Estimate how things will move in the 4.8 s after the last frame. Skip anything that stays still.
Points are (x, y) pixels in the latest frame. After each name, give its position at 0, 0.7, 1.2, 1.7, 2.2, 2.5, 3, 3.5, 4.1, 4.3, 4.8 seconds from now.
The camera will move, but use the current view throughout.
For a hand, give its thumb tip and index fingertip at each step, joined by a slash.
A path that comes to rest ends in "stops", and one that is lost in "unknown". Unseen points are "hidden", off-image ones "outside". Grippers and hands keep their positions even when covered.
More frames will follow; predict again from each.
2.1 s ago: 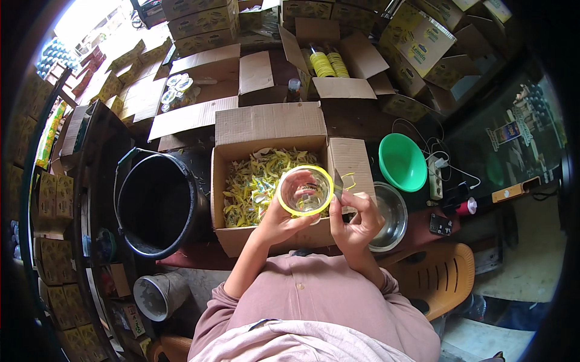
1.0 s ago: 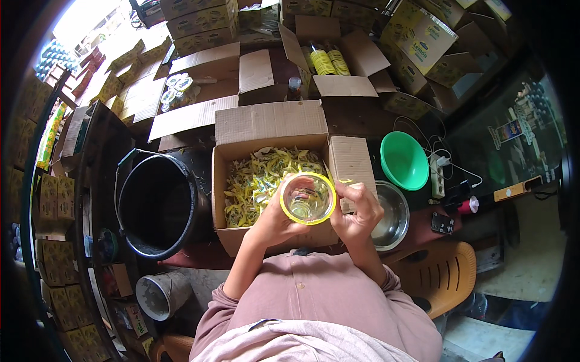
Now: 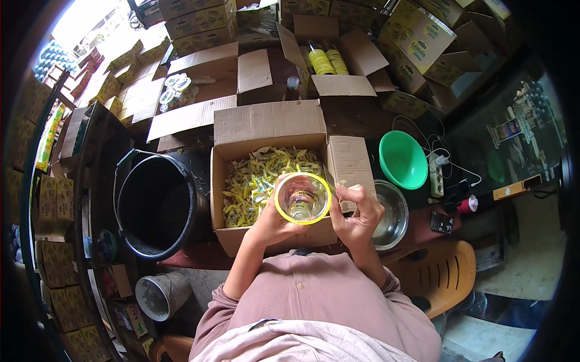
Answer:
stack of clear plastic cups with yellow rim: (303, 198) (311, 208) (305, 204) (309, 206) (300, 190) (298, 192) (304, 196) (301, 190) stops
thin yellow plastic seal strip: (342, 184) (350, 185) (350, 189) (352, 187) (351, 188) (351, 191) (351, 187) hidden hidden hidden hidden
left hand: (313, 224)/(303, 177) (313, 235)/(312, 185) (309, 234)/(308, 183) (314, 240)/(315, 186) (314, 211)/(297, 170) (314, 210)/(295, 170) (315, 212)/(301, 173) stops

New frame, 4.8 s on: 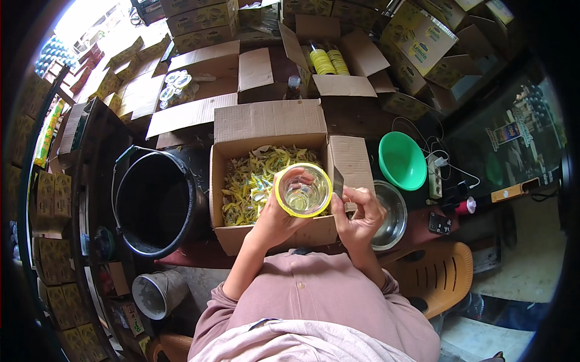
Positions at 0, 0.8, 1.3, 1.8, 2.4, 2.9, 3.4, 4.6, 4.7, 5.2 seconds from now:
stack of clear plastic cups with yellow rim: (304, 190) (302, 192) (303, 195) (304, 197) (296, 196) (292, 197) (282, 200) (292, 209) stops
small metal blade: (338, 183) (331, 181) (329, 180) (334, 177) (331, 179) (329, 179) (314, 186) (321, 190) stops
left hand: (317, 212)/(301, 171) (312, 215)/(302, 175) (310, 218)/(305, 178) (313, 224)/(307, 178) (302, 208)/(292, 174) (294, 208)/(287, 174) (301, 223)/(283, 175) (310, 227)/(301, 186) (310, 227)/(301, 187) (308, 232)/(304, 189)
right hand: (334, 197)/(341, 190) (331, 194)/(335, 184) (331, 192)/(334, 183) (335, 188)/(340, 181) (323, 196)/(306, 175) (330, 183)/(340, 157) (320, 194)/(324, 187) (324, 199)/(327, 192) stops

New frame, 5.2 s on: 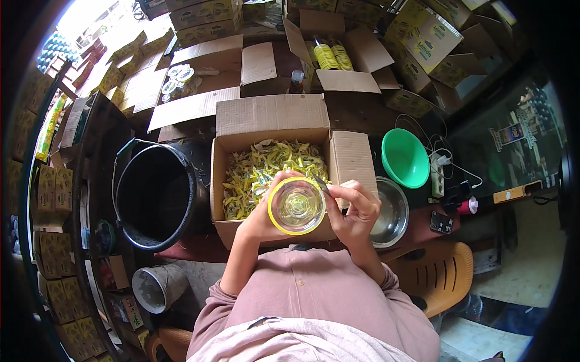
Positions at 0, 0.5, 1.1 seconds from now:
stack of clear plastic cups with yellow rim: (296, 205) (303, 210) (206, 197)
small metal blade: (322, 185) (322, 184) (329, 174)
left hand: (309, 227)/(306, 183) (313, 234)/(314, 190) (226, 205)/(205, 178)
right hand: (325, 194)/(328, 188) (326, 190)/(328, 183) (335, 181)/(341, 166)

